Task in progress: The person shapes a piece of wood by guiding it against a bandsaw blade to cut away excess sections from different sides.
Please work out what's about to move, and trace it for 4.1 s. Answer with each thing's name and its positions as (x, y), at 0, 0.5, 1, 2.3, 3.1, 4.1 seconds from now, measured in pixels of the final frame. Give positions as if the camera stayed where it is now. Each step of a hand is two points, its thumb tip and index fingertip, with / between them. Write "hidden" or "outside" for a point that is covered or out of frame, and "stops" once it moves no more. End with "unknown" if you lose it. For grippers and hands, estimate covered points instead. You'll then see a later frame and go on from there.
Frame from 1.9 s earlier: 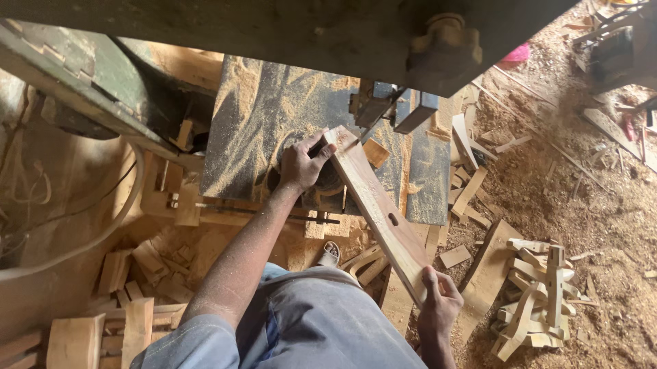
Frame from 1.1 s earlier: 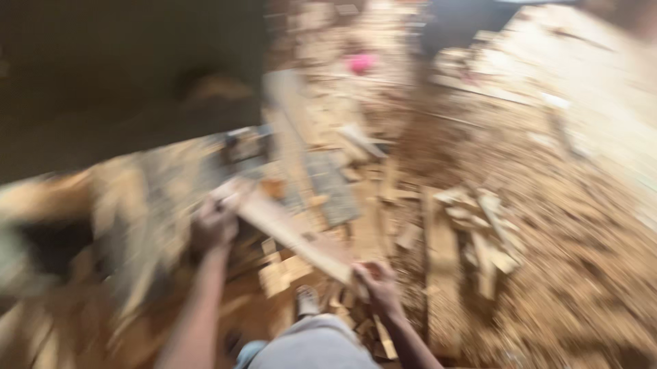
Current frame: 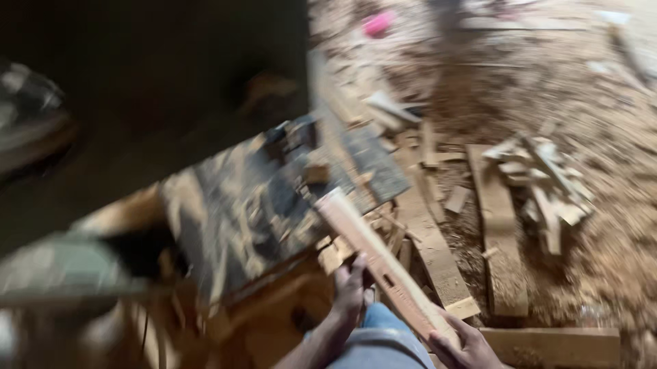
long wooden workpiece with mortise slots: (385, 272) (354, 255) (352, 247) (352, 239) (347, 234) (342, 227)
left hand: (362, 259)/(370, 264) (342, 257)/(317, 247) (339, 244)/(315, 235) (349, 246)/(320, 233) (346, 242)/(315, 225) (341, 234)/(309, 217)
right hand: (434, 335)/(432, 310) (409, 298)/(406, 277) (402, 283)/(400, 265) (402, 274)/(400, 254) (398, 272)/(395, 253) (390, 261)/(387, 242)

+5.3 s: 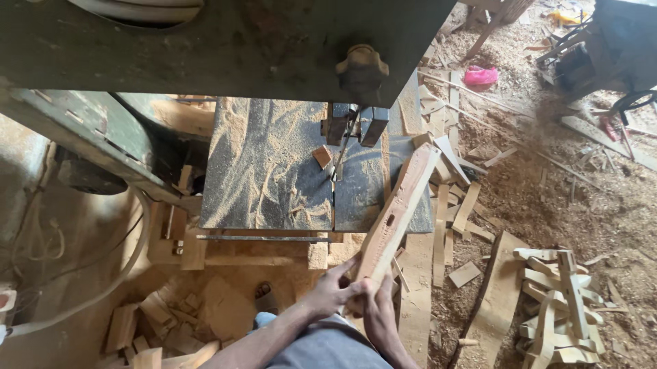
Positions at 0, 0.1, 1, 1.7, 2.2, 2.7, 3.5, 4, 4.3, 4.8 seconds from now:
long wooden workpiece with mortise slots: (395, 220) (385, 223) (289, 236) (286, 224) (282, 221) (280, 219) (283, 218) (287, 220) (290, 221) (299, 230)
left hand: (365, 285)/(357, 256) (348, 281)/(341, 260) (221, 277)/(222, 280) (221, 263)/(221, 263) (216, 259)/(216, 260) (215, 255)/(216, 259) (220, 256)/(221, 258) (226, 263)/(226, 265) (233, 267)/(232, 268) (249, 283)/(251, 283)
right hand: (370, 280)/(383, 261) (360, 290)/(369, 263) (360, 183)/(359, 176) (356, 174)/(355, 168) (351, 172)/(352, 166) (350, 171)/(351, 165) (350, 168)/(350, 161) stops

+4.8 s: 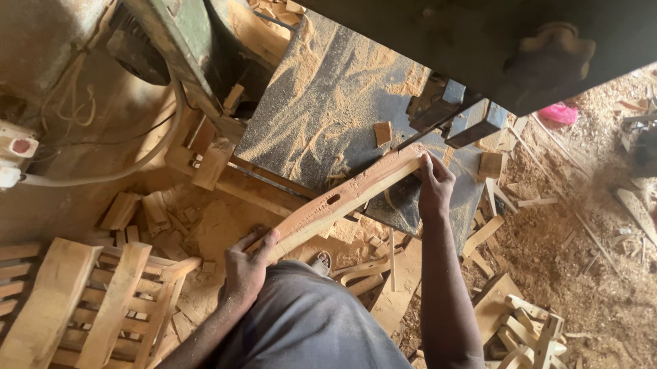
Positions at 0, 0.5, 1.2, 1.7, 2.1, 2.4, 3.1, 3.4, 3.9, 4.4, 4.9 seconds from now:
long wooden workpiece with mortise slots: (341, 201) (350, 210) (345, 244) (390, 260) (403, 238) (410, 222) (417, 214) (419, 213) (421, 212) (416, 212) (396, 209)
left hand: (273, 232)/(273, 232) (289, 258)/(286, 246) (247, 224)/(254, 225) (359, 178)/(348, 174) (374, 138)/(376, 136) (379, 121)/(382, 126) (379, 115)/(382, 120) (380, 114)/(384, 117) (384, 113)/(387, 117) (393, 110)/(394, 116) (391, 107)/(391, 119)
right hand: (425, 157)/(423, 150) (427, 154)/(424, 148) (437, 261)/(446, 232) (456, 336)/(453, 328) (448, 306)/(444, 305) (457, 288)/(451, 290) (467, 272)/(462, 278) (469, 269)/(463, 274) (467, 272)/(462, 274) (454, 279)/(449, 284) (417, 287)/(412, 289)

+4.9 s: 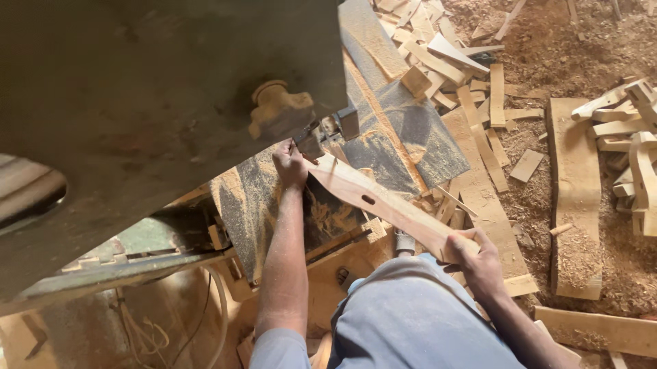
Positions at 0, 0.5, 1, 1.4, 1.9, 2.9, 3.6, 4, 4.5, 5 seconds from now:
long wooden workpiece with mortise slots: (378, 201) (366, 206) (357, 206) (377, 202) (449, 240) (350, 247) (331, 244) (327, 240) stops
left hand: (293, 142)/(303, 146) (301, 139)/(307, 143) (299, 134)/(297, 125) (287, 148)/(301, 150) (403, 269)/(405, 255) (304, 319)/(329, 287) (304, 316)/(304, 298) (305, 311)/(303, 297) stops
right hand: (453, 238)/(455, 238) (429, 255)/(436, 254) (412, 264)/(421, 261) (451, 234)/(452, 230) (525, 295)/(522, 297) (411, 198)/(420, 175) (345, 156)/(344, 155) (337, 151)/(340, 154) stops

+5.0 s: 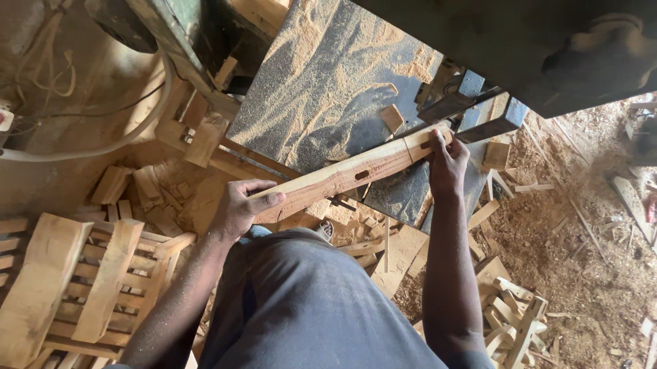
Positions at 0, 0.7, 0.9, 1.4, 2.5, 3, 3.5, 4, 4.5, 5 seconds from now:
long wooden workpiece with mortise slots: (351, 173) (361, 187) (365, 190) (368, 192) (364, 187) (356, 200) (355, 210) (393, 246) (364, 246) (331, 256)
left hand: (281, 196)/(280, 187) (302, 229)/(297, 220) (309, 235)/(303, 227) (321, 243)/(310, 234) (304, 233)/(307, 232) (246, 201)/(257, 197) (233, 175)/(255, 182) (304, 179)/(308, 168) (339, 197)/(325, 167) (319, 229)/(334, 233)
right hand: (436, 132)/(429, 137) (436, 127)/(434, 122) (436, 124)/(436, 123) (436, 115)/(437, 117) (434, 114)/(435, 113) (460, 182)/(462, 158) (468, 220)/(458, 198) (493, 291)/(486, 270) (420, 328)/(414, 324) (321, 348)/(351, 321)

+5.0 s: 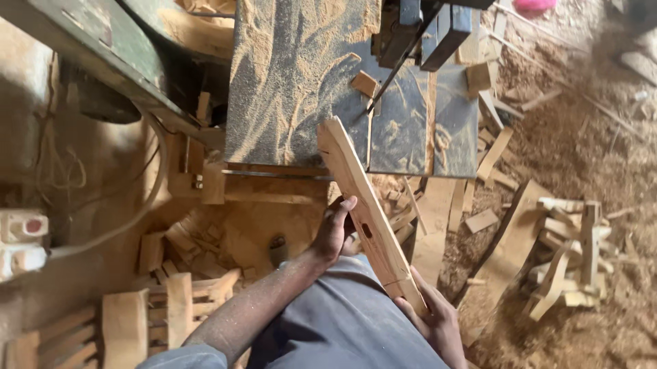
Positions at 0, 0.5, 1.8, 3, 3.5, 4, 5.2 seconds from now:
long wooden workpiece with mortise slots: (372, 220) (369, 256) (370, 228) (360, 137) (361, 136) (357, 131) (362, 137)
left hand: (351, 199)/(366, 198) (367, 322)/(378, 272) (363, 215)/(361, 201) (360, 164)/(345, 142) (358, 168)/(348, 154) (356, 162)/(350, 158) (362, 155)/(350, 152)
right hand: (398, 303)/(414, 270) (401, 343)/(438, 332) (372, 292)/(384, 268) (343, 232)/(386, 196) (353, 233)/(388, 199) (350, 225)/(385, 191) (355, 218)/(390, 183)

